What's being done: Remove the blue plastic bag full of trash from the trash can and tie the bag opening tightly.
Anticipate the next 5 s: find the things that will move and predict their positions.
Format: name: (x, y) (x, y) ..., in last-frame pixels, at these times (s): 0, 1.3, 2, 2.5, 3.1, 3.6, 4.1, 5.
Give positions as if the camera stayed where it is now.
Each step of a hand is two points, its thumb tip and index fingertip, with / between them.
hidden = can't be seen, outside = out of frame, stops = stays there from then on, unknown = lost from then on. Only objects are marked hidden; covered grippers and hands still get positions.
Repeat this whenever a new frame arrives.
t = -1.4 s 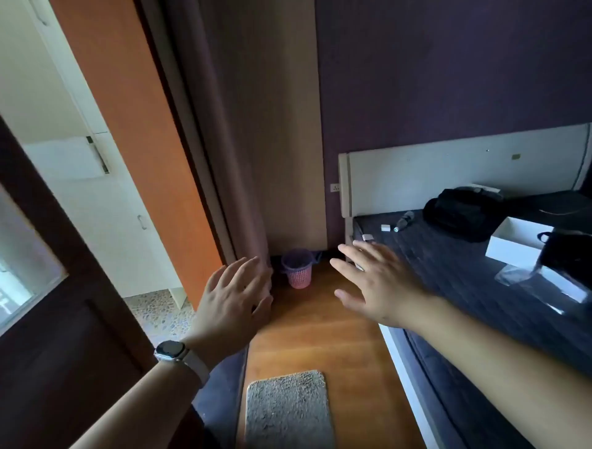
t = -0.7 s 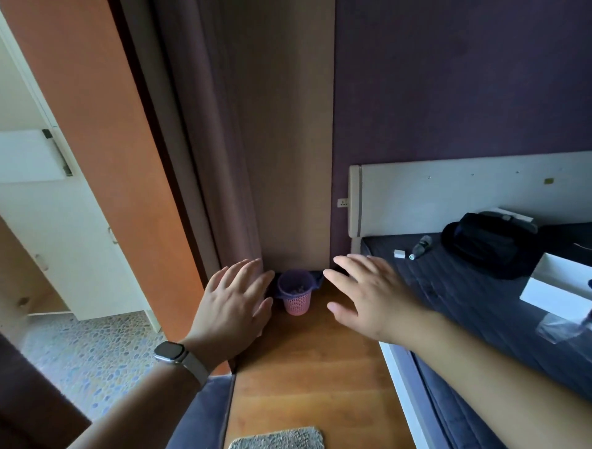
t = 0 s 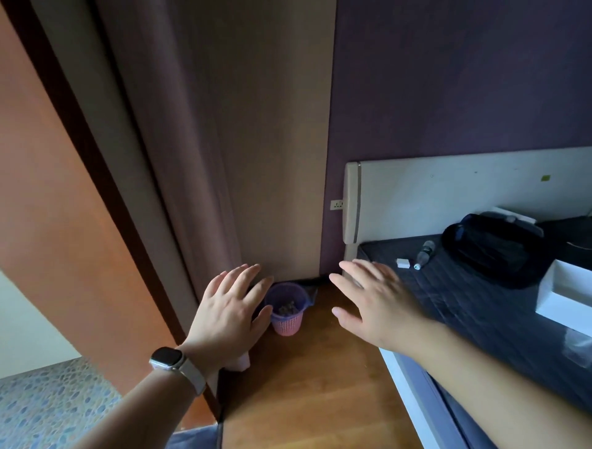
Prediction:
left hand: (266, 308)/(264, 284) (299, 220)/(291, 215) (281, 248)/(274, 245) (275, 305)/(270, 305) (272, 315)/(274, 315) (270, 313)/(272, 309) (270, 311)/(269, 309) (287, 318)/(285, 320)
right hand: (338, 307)/(339, 279) (334, 211)/(330, 206) (310, 239)/(307, 236) (303, 288)/(302, 284) (302, 299)/(301, 294) (304, 292)/(307, 297) (306, 294)/(307, 294) (307, 309)/(307, 310)

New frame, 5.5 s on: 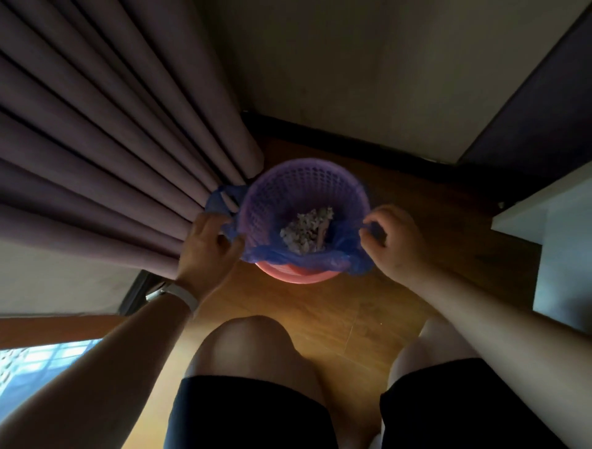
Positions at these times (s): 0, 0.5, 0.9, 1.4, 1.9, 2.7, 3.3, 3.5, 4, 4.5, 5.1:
blue plastic trash bag: (303, 220) (304, 222) (304, 223) (304, 223) (305, 223) (304, 221) (305, 226) (308, 224) (259, 147) hidden hidden
left hand: (241, 236)/(231, 223) (248, 185)/(248, 195) (243, 208)/(247, 215) (237, 182)/(233, 193) (241, 185)/(241, 177) (264, 165)/(268, 165) (228, 219)/(215, 225) (233, 198)/(231, 205) (174, 37)/(174, 31) unknown
right hand: (362, 230)/(365, 226) (353, 190)/(364, 192) (363, 178)/(355, 215) (358, 192)/(369, 202) (359, 194)/(359, 189) (348, 165)/(338, 168) (384, 227)/(387, 228) (385, 211)/(387, 214) (339, 94)/(350, 102) unknown

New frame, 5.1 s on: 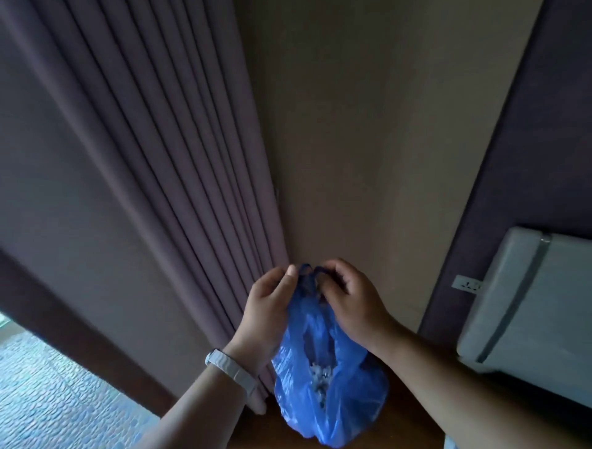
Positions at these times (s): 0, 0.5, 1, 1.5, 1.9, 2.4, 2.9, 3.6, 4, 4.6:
blue plastic trash bag: (324, 366) (258, 360) (160, 369) (169, 359) (201, 348) (194, 348) (211, 359) (223, 356) (225, 351) (218, 356)
left hand: (298, 266)/(310, 276) (249, 266)/(260, 247) (183, 272)/(176, 275) (150, 261)/(147, 272) (192, 284)/(183, 260) (198, 272)/(194, 257) (199, 279)/(213, 266) (210, 278)/(219, 271) (206, 290)/(220, 266) (206, 272)/(206, 271)
right hand: (318, 274)/(315, 283) (261, 272)/(236, 263) (176, 270)/(167, 280) (190, 253)/(188, 271) (202, 243)/(197, 259) (203, 260)/(198, 268) (207, 285)/(205, 287) (213, 282)/(207, 271) (225, 271)/(218, 266) (223, 274)/(219, 276)

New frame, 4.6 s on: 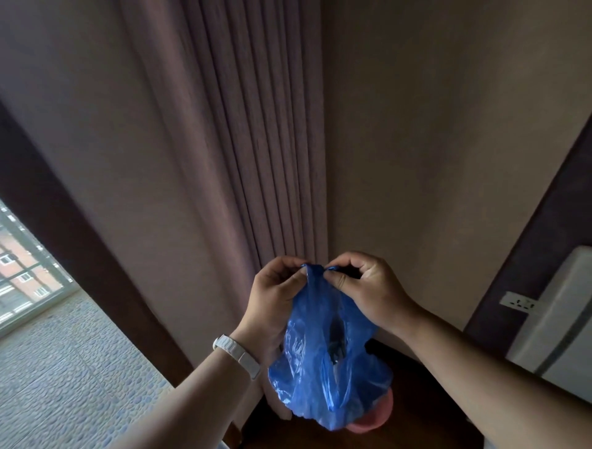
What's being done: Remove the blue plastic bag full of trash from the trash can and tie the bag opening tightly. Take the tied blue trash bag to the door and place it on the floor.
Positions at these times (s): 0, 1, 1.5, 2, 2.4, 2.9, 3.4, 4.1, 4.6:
blue plastic trash bag: (327, 355) (323, 374) (335, 333) (313, 340) (298, 358) (236, 340) (205, 358) (161, 414) outside
left hand: (307, 269)/(311, 269) (309, 285)/(313, 285) (263, 291)/(268, 288) (270, 275)/(279, 277) (298, 275)/(294, 260) (231, 265)/(229, 262) (210, 273)/(208, 271) (108, 332)/(106, 326) outside
right hand: (325, 273)/(325, 274) (324, 282)/(326, 284) (373, 267)/(375, 273) (368, 268)/(368, 273) (294, 261)/(293, 259) (266, 295)/(268, 268) (221, 334)/(225, 297) (146, 393)/(129, 339) outside

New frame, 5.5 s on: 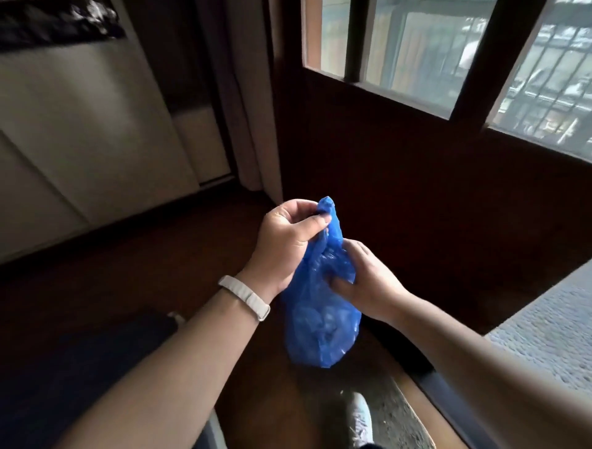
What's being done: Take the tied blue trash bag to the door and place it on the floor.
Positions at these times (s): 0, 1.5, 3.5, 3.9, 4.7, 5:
blue plastic trash bag: (321, 304) (107, 177) outside outside outside outside
left hand: (330, 218)/(327, 214) (76, 127)/(74, 126) outside outside outside outside
right hand: (326, 277)/(333, 239) (112, 173)/(108, 155) unknown

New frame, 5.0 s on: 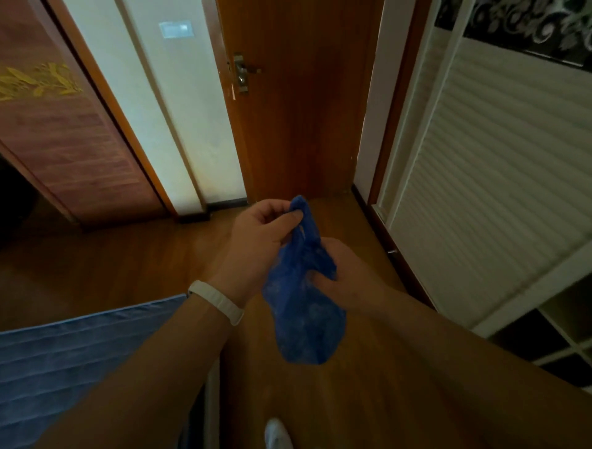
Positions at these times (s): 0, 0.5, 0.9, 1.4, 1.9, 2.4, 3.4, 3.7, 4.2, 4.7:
blue plastic trash bag: (305, 301) (214, 194) (211, 161) (206, 125) (190, 118) (172, 99) (216, 170) (222, 190) (222, 189) (208, 150)
left hand: (297, 213)/(302, 212) (212, 133)/(218, 132) (200, 118)/(202, 115) (196, 98)/(197, 94) (185, 90)/(186, 88) (171, 79)/(172, 76) (212, 157)/(213, 155) (219, 179)/(219, 177) (215, 182)/(215, 181) (200, 144)/(199, 141)
right hand: (304, 265)/(302, 261) (223, 176)/(221, 180) (214, 152)/(212, 150) (208, 122)/(207, 122) (197, 117)/(197, 111) (179, 101)/(178, 94) (217, 169)/(215, 166) (225, 188)/(224, 184) (224, 181)/(225, 178) (212, 139)/(215, 137)

